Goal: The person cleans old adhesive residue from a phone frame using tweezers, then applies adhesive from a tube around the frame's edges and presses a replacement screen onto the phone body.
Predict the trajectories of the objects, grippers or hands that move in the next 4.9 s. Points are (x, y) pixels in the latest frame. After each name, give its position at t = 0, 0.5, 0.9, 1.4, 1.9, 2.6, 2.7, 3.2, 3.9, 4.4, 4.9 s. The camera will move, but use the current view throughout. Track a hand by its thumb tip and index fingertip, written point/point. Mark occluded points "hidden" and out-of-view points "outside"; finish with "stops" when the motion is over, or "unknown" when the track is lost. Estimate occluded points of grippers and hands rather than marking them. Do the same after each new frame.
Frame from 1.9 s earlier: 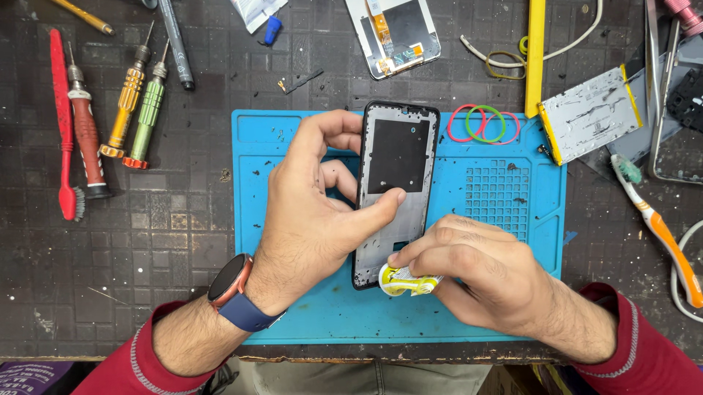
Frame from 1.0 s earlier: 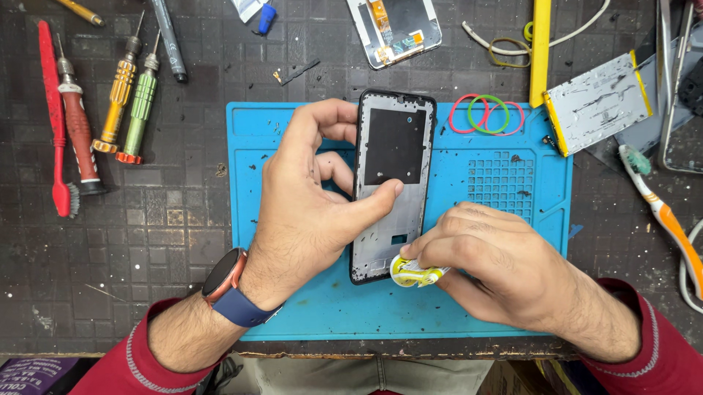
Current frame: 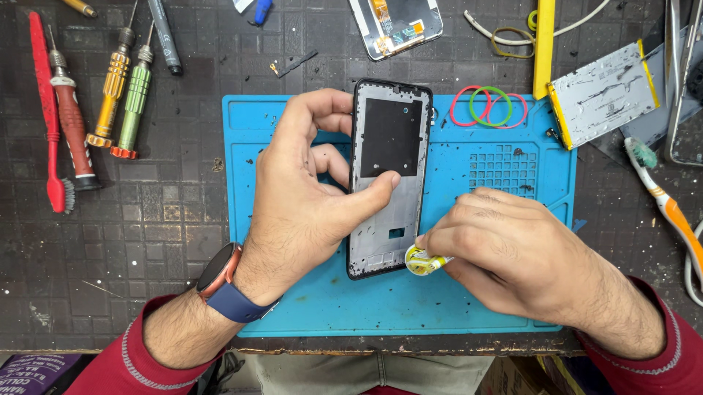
black and silver phone frame: (390, 179) (388, 178) (398, 185) (411, 201) (430, 177) (418, 172) stops
yellow adhesive tube: (426, 260) (432, 252) (544, 181) (499, 223) (494, 211) (402, 238) (402, 239) (401, 233) (424, 223) (444, 215) (455, 207)
left hand: (390, 182)/(349, 102) (391, 181)/(350, 103) (397, 192)/(389, 111) (399, 243)/(410, 134) (392, 190)/(395, 114) (386, 168)/(396, 120) stops
right hand: (449, 268)/(427, 246) (457, 259)/(438, 239) (533, 180)/(578, 168) (504, 223)/(528, 208) (489, 211)/(475, 189) (412, 241)/(389, 219) (410, 241)/(387, 220) (408, 234)/(390, 214) (433, 227)/(413, 208) (451, 219)/(431, 199) (465, 211)/(444, 192)

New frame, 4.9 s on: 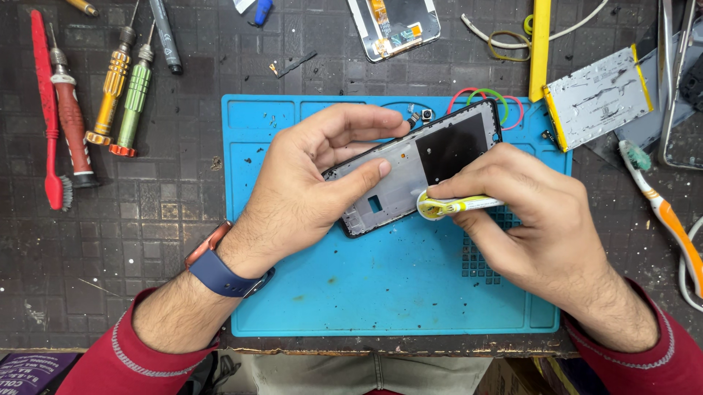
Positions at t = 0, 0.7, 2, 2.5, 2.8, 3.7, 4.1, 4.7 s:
black and silver phone frame: (413, 168) (416, 168) (418, 166) (417, 168) (407, 179) (387, 197) stops
yellow adhesive tube: (451, 205) (481, 191) (528, 166) (542, 162) (549, 162) (494, 216) (499, 210) (501, 213)
left hand: (383, 166)/(394, 121) (386, 165)/(396, 120) (388, 165)/(399, 120) (388, 167)/(398, 122) (377, 168)/(391, 121) (358, 178)/(378, 136) stops
right hand: (461, 209)/(440, 191) (491, 196)/(470, 176) (540, 172)/(516, 151) (550, 163)/(527, 143) (554, 167)/(537, 146) (509, 223)/(485, 209) (515, 218)/(493, 204) (519, 218)/(492, 206)

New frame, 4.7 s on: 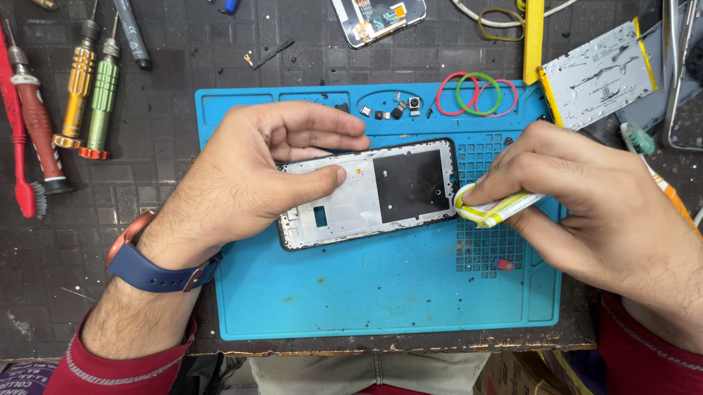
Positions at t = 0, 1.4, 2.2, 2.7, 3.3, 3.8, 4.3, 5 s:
black and silver phone frame: (368, 195) (371, 195) (418, 164) (408, 206) (445, 209) (429, 119) (394, 161) (376, 138)
yellow adhesive tube: (491, 208) (590, 157) (680, 71) (543, 207) (615, 209) (510, 251) (470, 301) (458, 252)
left hand: (338, 175)/(357, 129) (341, 178)/(350, 103) (353, 211)/(311, 36) (349, 203)/(312, 58) (219, 73)/(331, 73) (348, 169)/(385, 118) (342, 162)/(360, 80) (359, 169)/(377, 146)
right hand: (511, 213)/(481, 201) (574, 165)/(567, 155) (682, 101)/(655, 94) (533, 211)/(528, 192) (582, 216)/(589, 187) (485, 249)/(502, 232) (449, 287)/(462, 288) (452, 250)/(449, 239)

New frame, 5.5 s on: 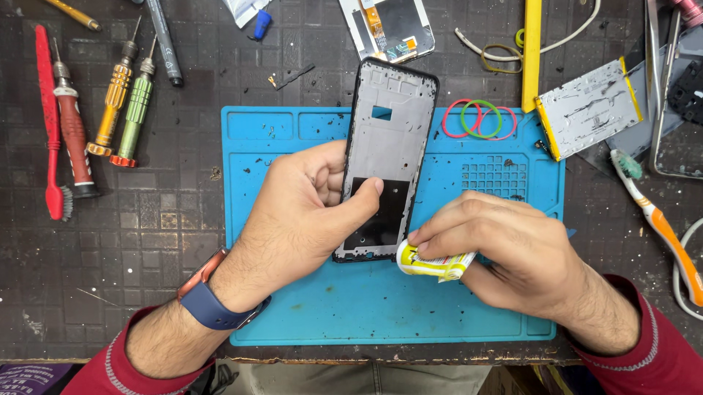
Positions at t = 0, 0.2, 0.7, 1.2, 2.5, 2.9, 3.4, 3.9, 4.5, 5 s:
black and silver phone frame: (384, 162) (386, 166) (385, 167) (383, 167) (380, 167) (382, 170) (381, 170) (383, 172) (382, 179) (382, 186)
yellow adhesive tube: (433, 262) (426, 267) (422, 265) (421, 266) (425, 252) (419, 259) (421, 250) (424, 242) (429, 231) (437, 218)
left hand: (378, 187)/(387, 175) (380, 190)/(391, 173) (379, 189)/(393, 172) (378, 189)/(392, 170) (376, 189)/(388, 173) (379, 193)/(393, 172) (380, 192)/(394, 171) (380, 195)/(395, 174) (378, 202)/(394, 181) (378, 208)/(395, 188)
right hand: (451, 254)/(433, 245) (443, 260)/(423, 249) (443, 261)/(418, 251) (440, 262)/(418, 251) (434, 253)/(422, 237) (431, 256)/(418, 240) (430, 252)/(419, 236) (433, 240)/(422, 225) (440, 227)/(426, 214) (452, 219)/(435, 202)

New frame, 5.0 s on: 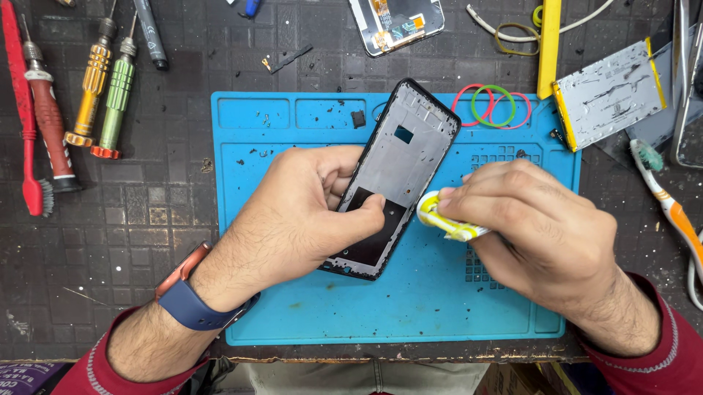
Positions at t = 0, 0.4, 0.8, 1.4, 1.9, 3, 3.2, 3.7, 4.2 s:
black and silver phone frame: (388, 181) (387, 186) (385, 189) (385, 191) (385, 192) (386, 197) (394, 221) (406, 231) (413, 134)
yellow adhesive tube: (449, 217) (457, 212) (462, 203) (465, 199) (483, 177) (519, 154) (551, 178) (525, 213) (548, 212)
left hand: (384, 206)/(402, 183) (380, 211)/(396, 195) (377, 213)/(381, 206) (377, 214)/(376, 210) (375, 214)/(376, 211) (374, 217)/(372, 214) (385, 235)/(404, 212) (394, 211)/(414, 191) (364, 148)/(373, 114)
right hand: (465, 218)/(449, 201) (482, 205)/(459, 190) (478, 201)/(463, 184) (490, 190)/(468, 177) (508, 179)/(489, 160) (525, 158)/(533, 139) (546, 183)/(546, 169) (531, 208)/(526, 195) (547, 205)/(550, 191)

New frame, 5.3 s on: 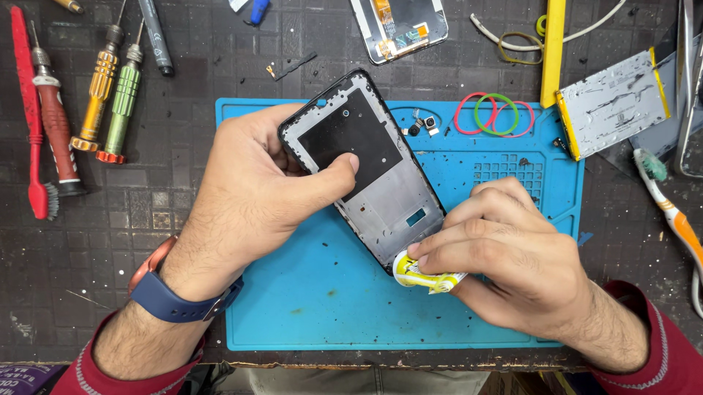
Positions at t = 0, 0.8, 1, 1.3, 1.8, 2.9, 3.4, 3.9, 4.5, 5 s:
yellow adhesive tube: (425, 274) (437, 281) (440, 277) (433, 279) (440, 269) (465, 232) (466, 235) (484, 227) (474, 234) (475, 231)
right hand: (440, 273)/(426, 257) (443, 286)/(429, 273) (444, 282)/(432, 266) (438, 273)/(428, 264) (449, 266)/(436, 253) (483, 230)/(466, 217) (485, 234)/(465, 220) (495, 222)/(478, 212) (485, 237)/(470, 220) (484, 226)/(472, 216)

